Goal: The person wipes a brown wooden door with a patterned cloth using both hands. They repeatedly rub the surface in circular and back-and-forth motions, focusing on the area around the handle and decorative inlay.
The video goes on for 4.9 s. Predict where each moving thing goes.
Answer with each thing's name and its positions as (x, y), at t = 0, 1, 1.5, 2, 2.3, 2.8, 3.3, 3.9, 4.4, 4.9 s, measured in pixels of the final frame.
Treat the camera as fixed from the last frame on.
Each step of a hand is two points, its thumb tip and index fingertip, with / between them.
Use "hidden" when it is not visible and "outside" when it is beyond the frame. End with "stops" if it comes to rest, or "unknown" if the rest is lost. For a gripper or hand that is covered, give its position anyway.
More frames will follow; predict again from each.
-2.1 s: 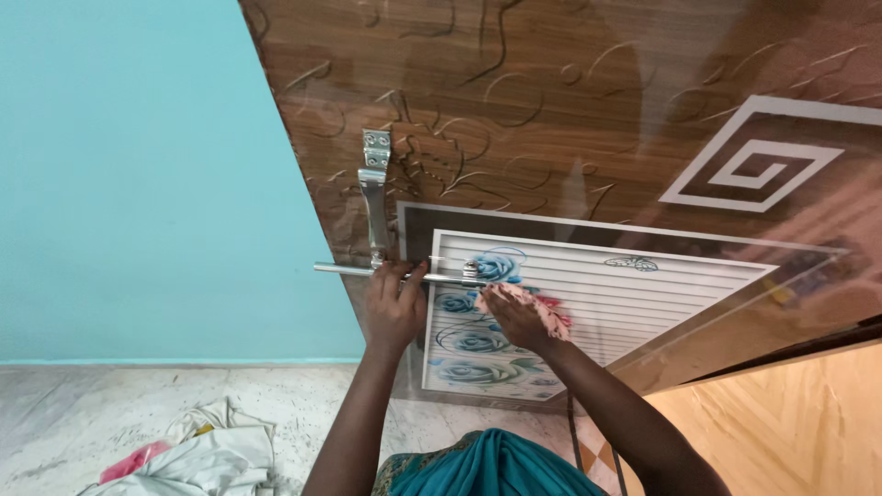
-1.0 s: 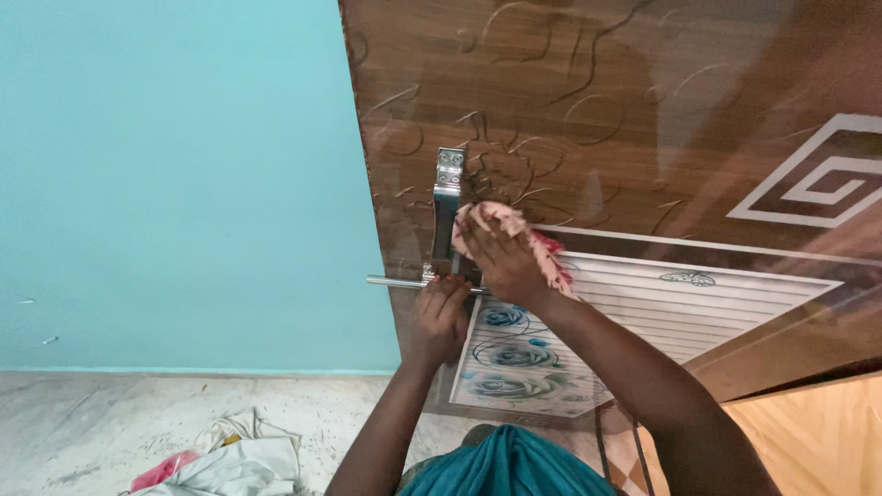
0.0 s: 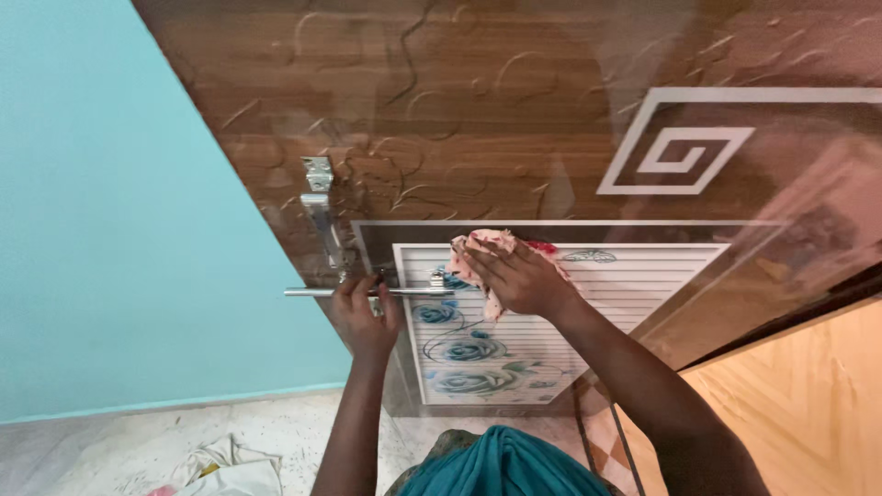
pink patterned cloth: (496, 265) (759, 234) (768, 243) (819, 218) (811, 223) (725, 295) (819, 230) (635, 270) (638, 263) (807, 215)
left hand: (382, 288)/(371, 277) (599, 225)/(601, 191) (593, 232)/(593, 200) (587, 233)/(587, 201) stops
right hand: (487, 273)/(467, 250) (719, 235)/(786, 204) (733, 245)/(818, 217) (794, 206)/outside (788, 210)/(872, 186) (718, 275)/(759, 265) (799, 208)/(873, 192) (585, 271)/(612, 247) (631, 251)/(648, 231) (816, 198)/(867, 170)

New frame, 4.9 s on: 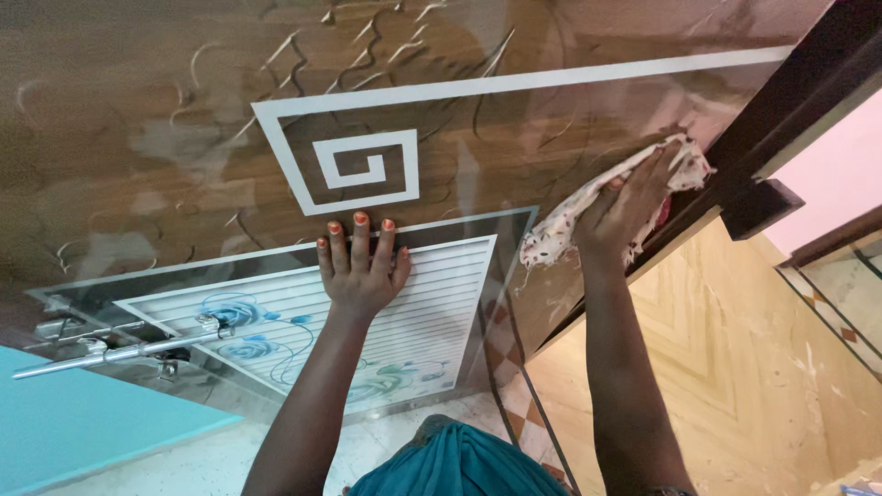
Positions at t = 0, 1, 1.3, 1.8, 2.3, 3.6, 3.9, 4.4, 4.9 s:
pink patterned cloth: (613, 201) (567, 235) (488, 240) (453, 277) (572, 205) (534, 236) (458, 246) (414, 281) (312, 273)
left hand: (404, 249)/(389, 218) (401, 253)/(387, 221) (396, 255)/(383, 224) (409, 275)/(386, 229) (403, 265)/(381, 227) (394, 261)/(379, 230) (384, 289)/(365, 259) (389, 305)/(382, 300) (221, 276)/(216, 266)
right hand: (617, 182)/(660, 147) (544, 218)/(600, 181) (453, 232)/(487, 195) (428, 282)/(424, 260) (565, 183)/(596, 149) (504, 224)/(533, 193) (415, 234)/(423, 203) (385, 291)/(374, 264) (347, 295)/(339, 264)

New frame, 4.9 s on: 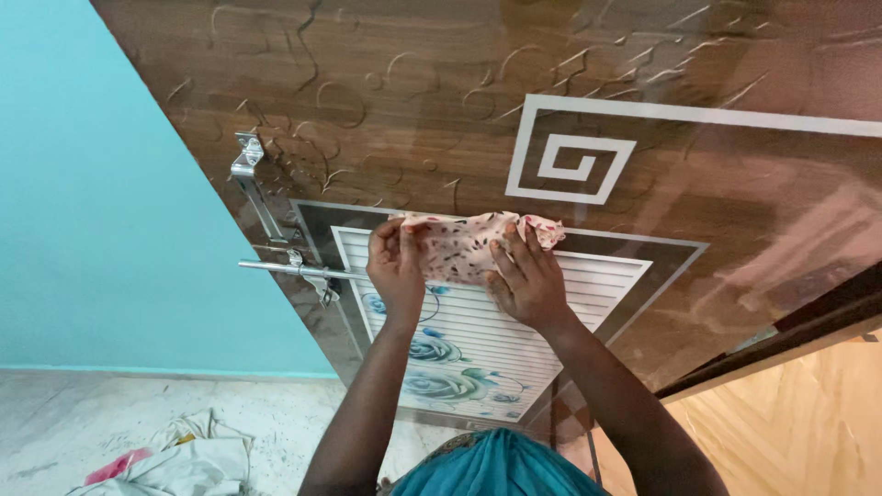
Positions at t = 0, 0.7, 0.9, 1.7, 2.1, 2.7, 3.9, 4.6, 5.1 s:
pink patterned cloth: (471, 245) (363, 223) (344, 230) (347, 196) (408, 181) (565, 193) (756, 234) (578, 206) (406, 194)
left hand: (407, 228)/(403, 220) (347, 232)/(336, 204) (340, 246)/(329, 222) (345, 218)/(325, 188) (408, 207)/(397, 174) (547, 216)/(551, 178) (741, 260)/(767, 224) (553, 225)/(567, 189) (387, 211)/(384, 186)
right hand: (490, 272)/(494, 244) (381, 247)/(372, 214) (365, 262)/(356, 238) (363, 224)/(358, 192) (420, 204)/(421, 172) (566, 212)/(579, 183) (744, 248)/(782, 225) (569, 220)/(592, 193) (410, 215)/(412, 180)

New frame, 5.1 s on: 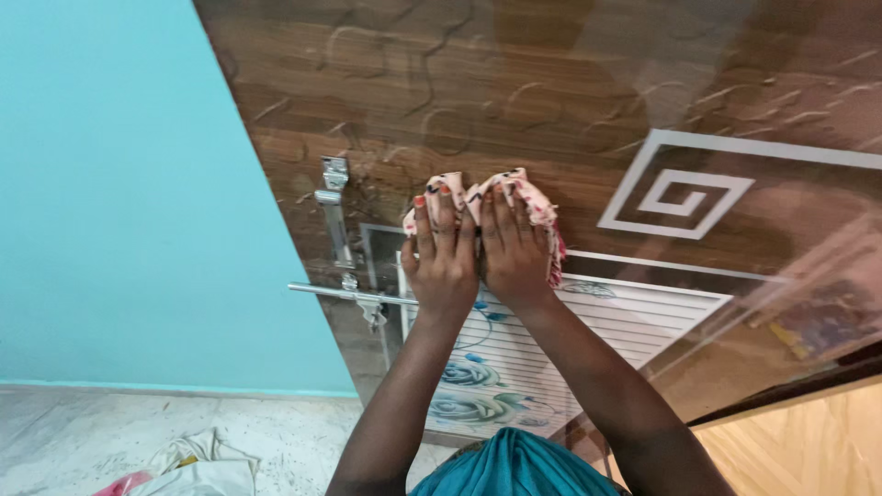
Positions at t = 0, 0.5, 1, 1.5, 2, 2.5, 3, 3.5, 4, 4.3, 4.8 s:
pink patterned cloth: (482, 211) (427, 228) (496, 214) (675, 224) (832, 240) (863, 265) (799, 283) (690, 250) (532, 205) (454, 190) (435, 247)
left hand: (464, 230)/(461, 203) (403, 254)/(390, 222) (490, 241)/(484, 221) (659, 250)/(667, 217) (810, 270)/(829, 235) (838, 295)/(855, 262) (783, 304)/(792, 280) (669, 270)/(674, 248) (511, 229)/(512, 209) (434, 217)/(427, 187) (413, 285)/(406, 256)
right hand: (482, 234)/(488, 196) (417, 250)/(409, 215) (502, 240)/(508, 209) (674, 246)/(691, 218) (822, 254)/(852, 234) (841, 274)/outside (765, 289)/(809, 274) (672, 260)/(697, 235) (524, 231)/(538, 194) (454, 223)/(460, 179) (424, 273)/(416, 239)

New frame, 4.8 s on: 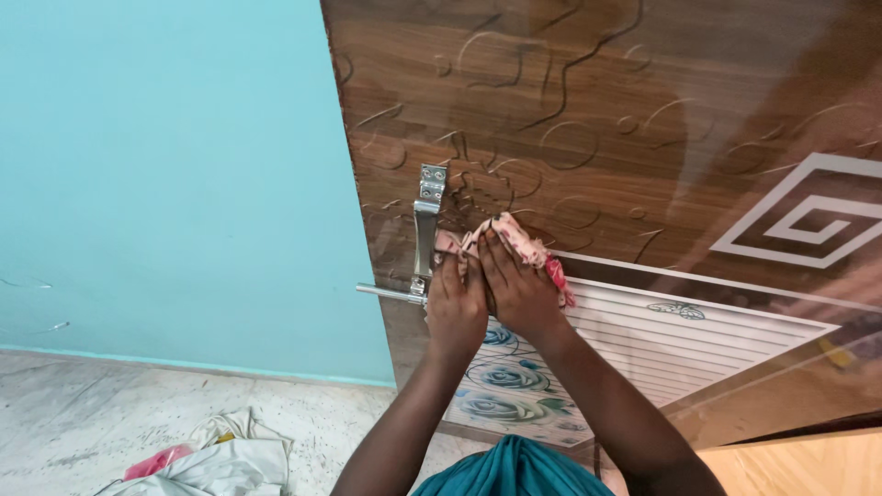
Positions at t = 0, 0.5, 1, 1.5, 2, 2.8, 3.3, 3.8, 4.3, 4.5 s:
pink patterned cloth: (499, 248) (492, 274) (492, 251) (549, 219) (686, 233) outside outside (865, 341) (810, 357) (823, 353)
left hand: (473, 284)/(469, 255) (468, 303)/(463, 279) (480, 282)/(474, 247) (521, 228)/(514, 192) (652, 244)/(657, 206) outside outside (828, 356)/(867, 332) (765, 371)/(794, 349) (771, 367)/(804, 344)
right hand: (484, 274)/(481, 239) (482, 300)/(473, 269) (493, 284)/(490, 252) (563, 242)/(576, 213) (692, 253)/(722, 223) outside outside (835, 333)/outside (783, 353)/(820, 346) (801, 349)/(874, 347)

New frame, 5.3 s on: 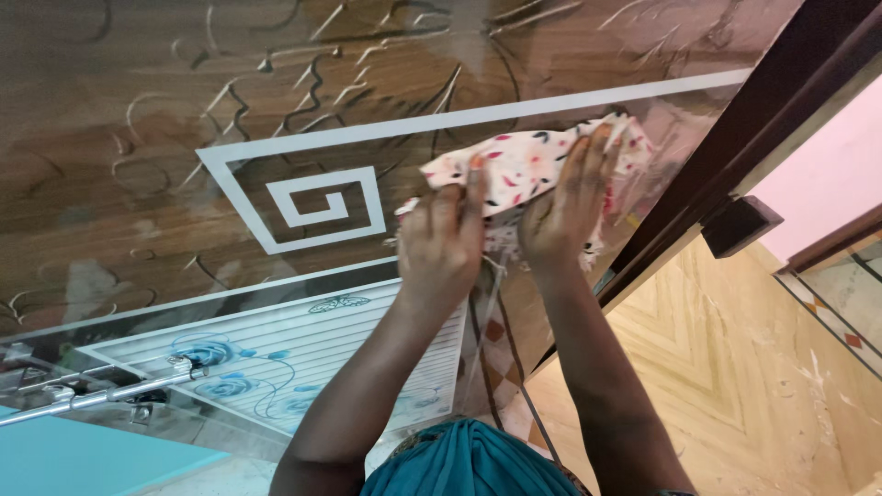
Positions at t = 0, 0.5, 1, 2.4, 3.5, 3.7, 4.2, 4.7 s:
pink patterned cloth: (526, 176) (436, 205) (427, 208) (105, 277) (196, 342) (193, 346) (204, 349) (161, 306)
left hand: (464, 212)/(473, 169) (402, 250)/(368, 201) (370, 205)/(349, 180) outside (172, 369)/(164, 356) (179, 378)/(164, 365) (186, 377)/(168, 358) (109, 347)/(76, 313)
right hand: (561, 182)/(586, 136) (470, 218)/(480, 176) (466, 213)/(474, 176) (175, 277)/(152, 231) (194, 369)/(179, 335) (195, 373)/(178, 339) (220, 376)/(199, 353) (213, 333)/(192, 303)

